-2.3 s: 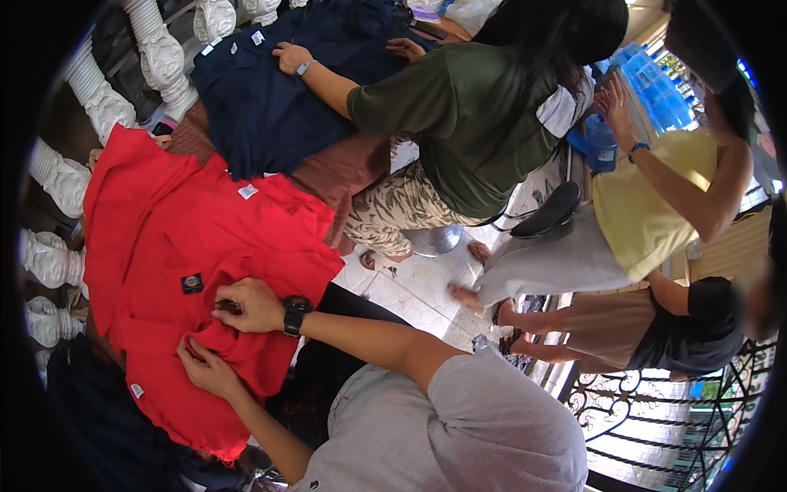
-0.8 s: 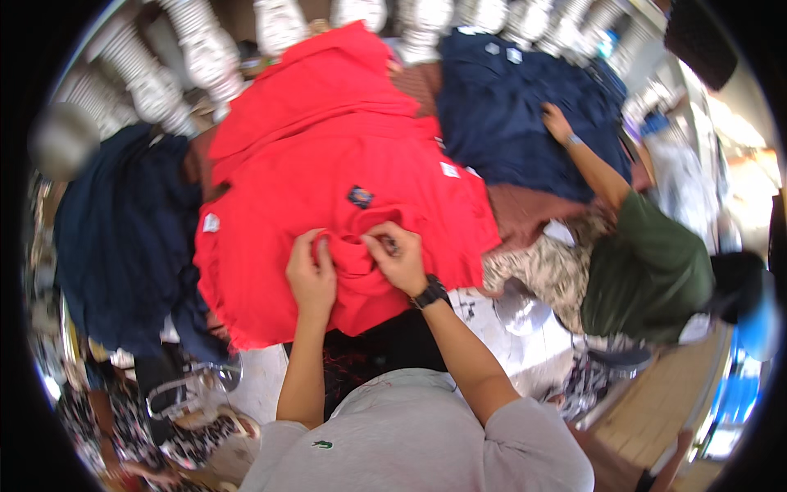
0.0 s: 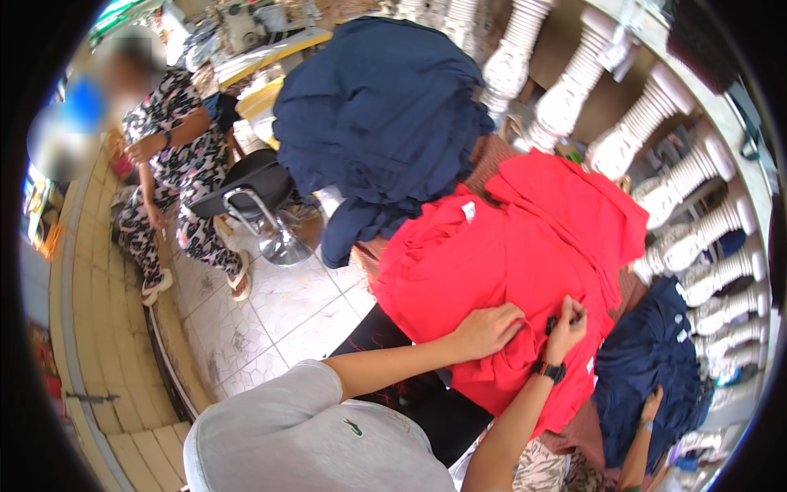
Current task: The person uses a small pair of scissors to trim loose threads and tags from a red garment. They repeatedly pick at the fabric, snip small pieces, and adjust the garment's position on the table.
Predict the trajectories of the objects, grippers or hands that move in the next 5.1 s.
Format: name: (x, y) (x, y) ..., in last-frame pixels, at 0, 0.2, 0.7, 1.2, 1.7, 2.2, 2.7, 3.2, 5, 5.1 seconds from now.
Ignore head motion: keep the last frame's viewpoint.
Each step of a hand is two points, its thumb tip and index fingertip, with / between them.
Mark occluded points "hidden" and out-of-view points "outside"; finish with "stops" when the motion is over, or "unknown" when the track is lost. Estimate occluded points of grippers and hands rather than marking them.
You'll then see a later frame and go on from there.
red shirt: (507, 305) (509, 301) (506, 306) (499, 309) (504, 307) (507, 310) (498, 315) (504, 319) (496, 317) (497, 317)
small black thread snips: (575, 319) (577, 320) (571, 321) (565, 321) (559, 320) (559, 320) (584, 346) (535, 372) (407, 473) (408, 472)
left hand: (520, 327)/(520, 319) (522, 329)/(523, 318) (515, 327)/(519, 318) (511, 326)/(516, 317) (510, 324)/(514, 316) (509, 324)/(513, 315) (509, 323)/(513, 312) (505, 319)/(505, 304) (527, 407)/(538, 399) (527, 406)/(538, 399)
right hand: (570, 299)/(565, 305) (570, 302)/(567, 306) (565, 301)/(562, 306) (561, 301)/(558, 304) (554, 301)/(553, 304) (553, 302)/(552, 304) (566, 334)/(568, 326) (522, 351)/(528, 352) outside outside

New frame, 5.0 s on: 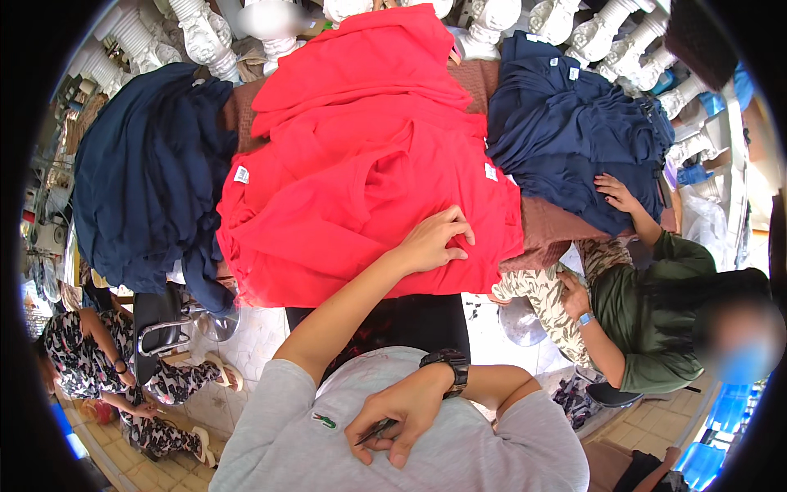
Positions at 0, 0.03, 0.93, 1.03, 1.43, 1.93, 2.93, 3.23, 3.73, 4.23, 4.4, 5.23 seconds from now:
red shirt: (369, 212) (369, 210) (374, 207) (374, 208) (362, 204) (362, 204) (361, 200) (354, 209) (348, 212) (346, 213) (351, 211) (355, 211)
small black thread snips: (375, 430) (376, 430) (370, 422) (370, 423) (373, 427) (379, 416) (373, 436) (367, 425) (448, 181) (446, 186) (442, 189) (444, 208)
left hand: (465, 259)/(467, 245) (464, 259)/(467, 245) (464, 255)/(461, 245) (464, 251)/(461, 244) (311, 164)/(299, 161) (313, 183)/(310, 191) (343, 201)/(343, 198) (339, 201)/(341, 181) (341, 230)/(339, 180) (328, 228)/(305, 164) (334, 228)/(311, 180) (367, 191)/(368, 195)
right hand: (402, 473)/(374, 461) (402, 473)/(373, 461) (399, 471)/(367, 454) (398, 471)/(366, 455) (401, 472)/(370, 457) (406, 467)/(365, 446) (400, 483)/(367, 473) (380, 450)/(349, 429) (413, 181)/(410, 160) (402, 172)/(407, 162) (407, 175)/(413, 171) (408, 201)/(414, 194)

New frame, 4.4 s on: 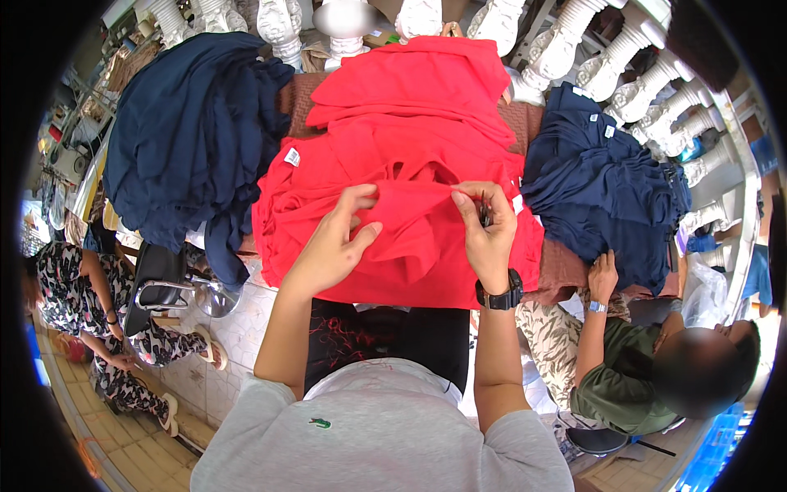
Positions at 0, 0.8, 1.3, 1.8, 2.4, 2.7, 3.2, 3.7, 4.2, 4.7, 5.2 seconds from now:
small black thread snips: (484, 214) (481, 231) (479, 238) (436, 265) (462, 252) (474, 246) (496, 255) (443, 262) (443, 275) (490, 273) (472, 255)
left hand: (379, 228)/(365, 178) (417, 201)/(416, 205) (405, 204)/(408, 213) (414, 233)/(416, 237) (411, 230)/(407, 231) (415, 227)/(413, 227) (430, 246)/(427, 252) (431, 260)/(430, 261) (431, 262)/(428, 261) (396, 276)/(394, 275) (429, 235)/(439, 215)
right hand: (456, 194)/(463, 192) (451, 219)/(457, 214) (446, 226)/(452, 208) (440, 245)/(426, 277) (444, 250)/(438, 262) (442, 236)/(441, 225) (476, 238)/(472, 246) (450, 248)/(441, 281) (447, 254)/(441, 290) (492, 252)/(479, 272) (447, 244)/(450, 229)

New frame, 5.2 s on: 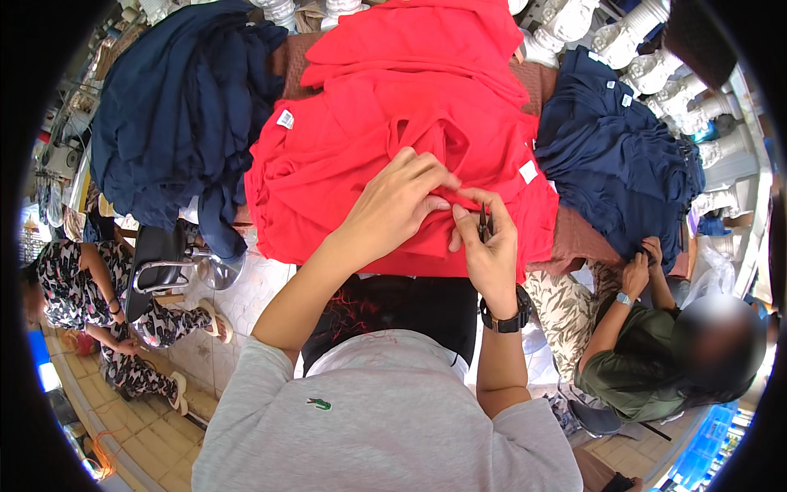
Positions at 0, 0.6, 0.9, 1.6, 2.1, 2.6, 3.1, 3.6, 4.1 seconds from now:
small black thread snips: (484, 224) (488, 219) (500, 233) (472, 241) (480, 241) (442, 283) (440, 263) (459, 260) (482, 245)
left hand: (437, 202)/(448, 179) (423, 181)/(424, 190) (423, 193)/(420, 198) (425, 220)/(420, 198) (430, 226)/(425, 223) (427, 226)/(425, 224) (428, 238)/(424, 236) (429, 233)/(422, 214) (444, 226)/(448, 211)
right hand: (457, 211)/(460, 194) (467, 201)/(455, 207) (467, 211)/(470, 198) (446, 222)/(450, 211) (449, 225)/(452, 216) (462, 248)/(425, 262) (453, 237)/(424, 261) (471, 241)/(449, 266) (460, 227)/(463, 214)

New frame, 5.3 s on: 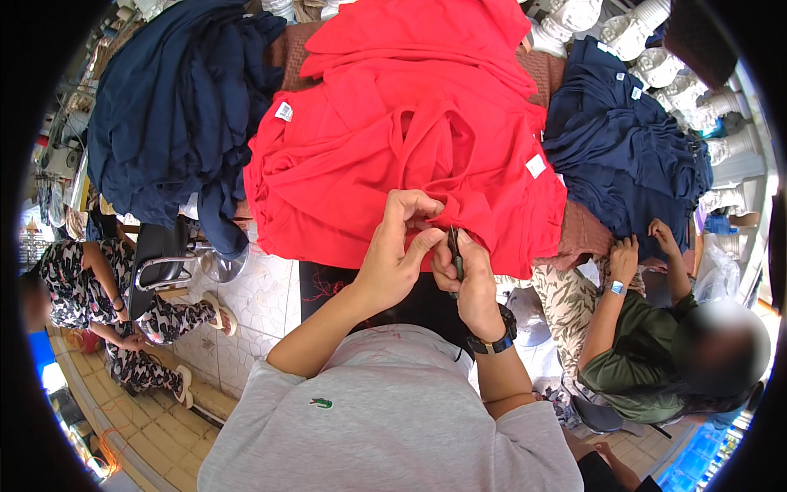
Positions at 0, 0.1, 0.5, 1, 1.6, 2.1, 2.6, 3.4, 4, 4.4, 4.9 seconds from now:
small black thread snips: (455, 252) (455, 255) (445, 258) (448, 266) (495, 257) (497, 236) (497, 240) (488, 249) (475, 242) (466, 237) (463, 233)
left hand: (435, 224)/(431, 212) (437, 224)/(434, 215) (436, 225)/(430, 226) (435, 235)/(431, 234) (434, 232)/(424, 203) (409, 276)/(412, 268) (457, 228)/(454, 201) (431, 232)/(425, 205) (421, 205)/(425, 213) (421, 202)/(420, 207) (413, 201)/(420, 207)
right hand: (463, 233)/(448, 265) (465, 233)/(443, 263) (456, 237)/(427, 262) (451, 229)/(433, 263) (462, 246)/(470, 242) (466, 222)/(469, 213) (471, 225)/(469, 214) (462, 227)/(463, 217) (453, 232)/(448, 220) (442, 220)/(442, 210) (438, 218)/(443, 209)

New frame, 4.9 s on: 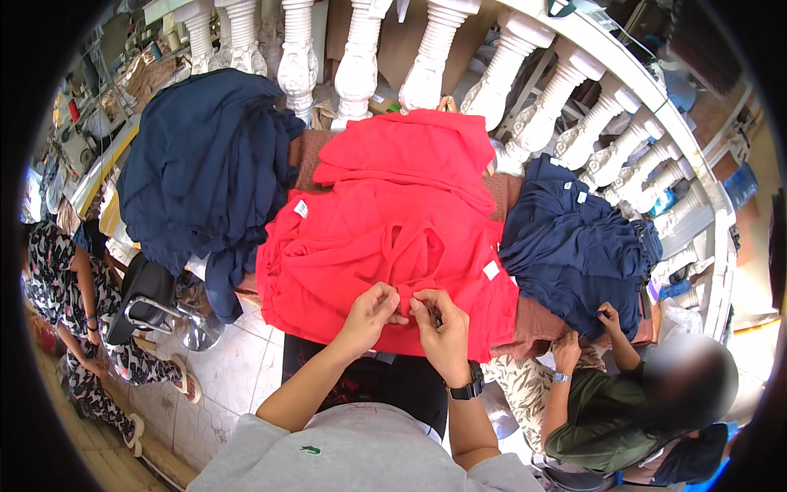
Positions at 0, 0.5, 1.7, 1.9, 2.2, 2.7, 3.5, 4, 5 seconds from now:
small black thread snips: (434, 316) (435, 314) (420, 311) (419, 312) (415, 309) (463, 314) (464, 298) (451, 229) (473, 308)
left hand: (397, 293)/(401, 299) (400, 296)/(402, 302) (407, 294)/(409, 298) (410, 296)/(409, 300) (412, 300)/(410, 303) (402, 289)/(404, 293) (432, 318)/(427, 312) (412, 234)/(410, 227) (430, 306)/(422, 306)
right hand: (416, 305)/(420, 298) (417, 304)/(421, 299) (430, 307)/(418, 324) (426, 304)/(417, 324) (421, 305)/(415, 326) (441, 303)/(447, 298) (445, 309)/(434, 281) (432, 241)/(432, 222) (449, 296)/(452, 283)

